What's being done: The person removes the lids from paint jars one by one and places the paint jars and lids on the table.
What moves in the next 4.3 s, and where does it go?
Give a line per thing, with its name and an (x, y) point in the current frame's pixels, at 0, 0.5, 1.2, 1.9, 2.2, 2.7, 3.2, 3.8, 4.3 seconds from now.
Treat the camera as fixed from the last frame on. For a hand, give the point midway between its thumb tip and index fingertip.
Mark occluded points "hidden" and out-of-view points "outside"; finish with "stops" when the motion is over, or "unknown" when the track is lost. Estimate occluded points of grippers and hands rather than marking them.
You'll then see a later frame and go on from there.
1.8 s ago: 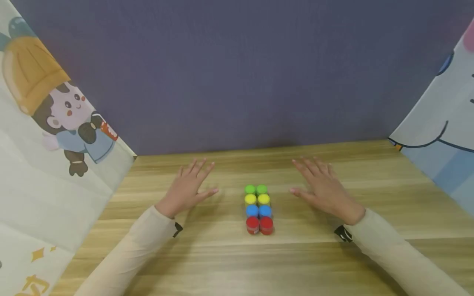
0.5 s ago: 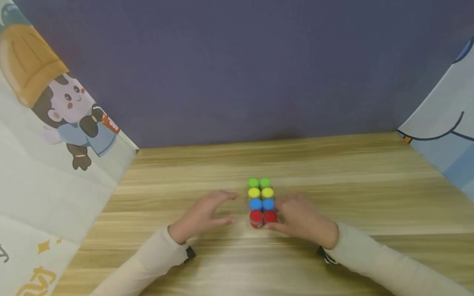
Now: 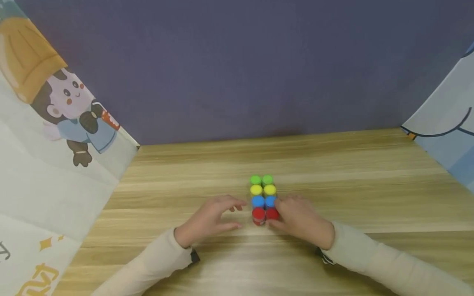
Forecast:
red jar lid: (272, 214) (274, 217) (271, 239) stops
red paint jar: (272, 220) (274, 224) (270, 246) stops
left hand: (247, 218) (259, 226) (264, 240) (271, 248) (272, 249) (275, 246) stops
right hand: (275, 221) (278, 223) (276, 245) (271, 245) (270, 246) (267, 245) (270, 248) (271, 246) (268, 243)

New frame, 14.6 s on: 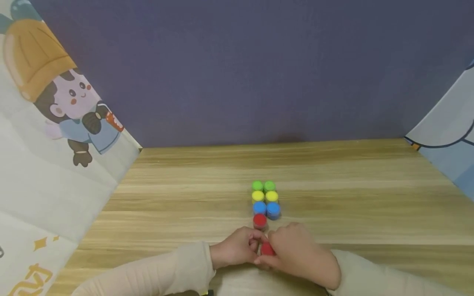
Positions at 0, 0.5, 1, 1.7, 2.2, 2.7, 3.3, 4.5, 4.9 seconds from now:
red jar lid: (267, 249) (268, 250) (273, 243) (281, 225) (290, 201) (287, 191) stops
red paint jar: (264, 255) (265, 257) (265, 253) (240, 243) (229, 213) (226, 195) (229, 188) stops
left hand: (272, 261) (272, 263) (271, 260) (247, 249) (234, 218) (232, 199) (234, 191) (233, 190) (230, 194)
right hand: (269, 260) (272, 258) (277, 252) (285, 233) (294, 207) (293, 196) (290, 195) (286, 194) (263, 220)

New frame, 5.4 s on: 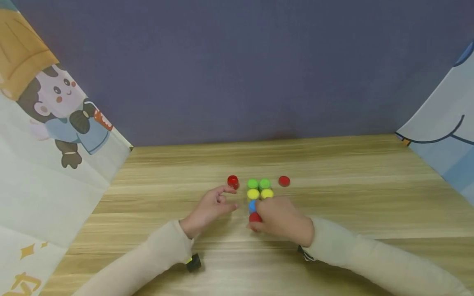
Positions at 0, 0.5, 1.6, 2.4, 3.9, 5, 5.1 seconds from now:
red jar lid: (255, 218) (259, 221) (263, 230) (262, 230) (267, 221) (265, 227) (265, 225)
red paint jar: (256, 226) (259, 228) (261, 236) (259, 235) (264, 227) stops
left hand: (238, 200) (250, 216) (268, 238) (269, 241) (274, 234) stops
right hand: (257, 226) (262, 227) (265, 237) (266, 239) (270, 231) stops

